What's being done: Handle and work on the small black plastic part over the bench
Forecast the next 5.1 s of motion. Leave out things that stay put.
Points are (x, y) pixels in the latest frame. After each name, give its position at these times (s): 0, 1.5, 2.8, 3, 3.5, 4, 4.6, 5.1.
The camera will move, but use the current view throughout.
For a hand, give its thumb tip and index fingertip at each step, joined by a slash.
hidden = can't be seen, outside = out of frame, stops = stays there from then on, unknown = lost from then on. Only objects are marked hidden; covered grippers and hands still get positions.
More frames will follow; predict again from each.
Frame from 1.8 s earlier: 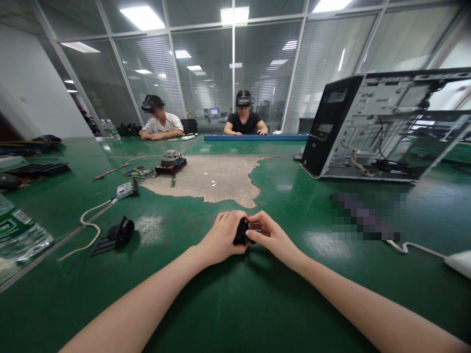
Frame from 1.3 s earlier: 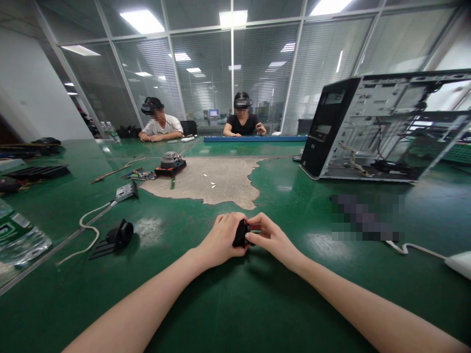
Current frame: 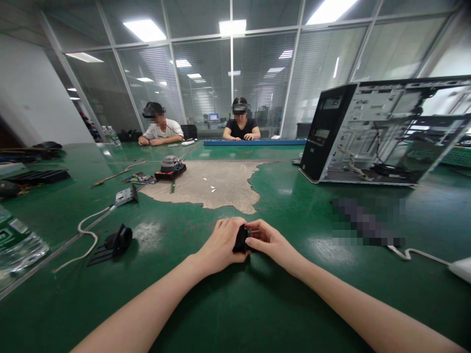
right hand: (247, 243)/(247, 231) (248, 246)/(250, 231) (249, 242)/(250, 230) (250, 249)/(253, 234) (250, 244)/(253, 235) (250, 241)/(253, 233) (250, 242)/(251, 231) (252, 251)/(251, 232)

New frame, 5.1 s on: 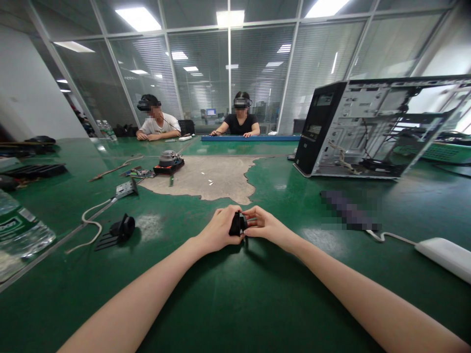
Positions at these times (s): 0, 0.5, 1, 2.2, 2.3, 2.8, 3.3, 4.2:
right hand: (246, 233)/(246, 217) (239, 230)/(242, 220) (242, 221)/(242, 218) (242, 222)/(241, 216) (241, 222)/(240, 216) (241, 222)/(241, 216) (242, 221)/(242, 217) (240, 227)/(241, 219)

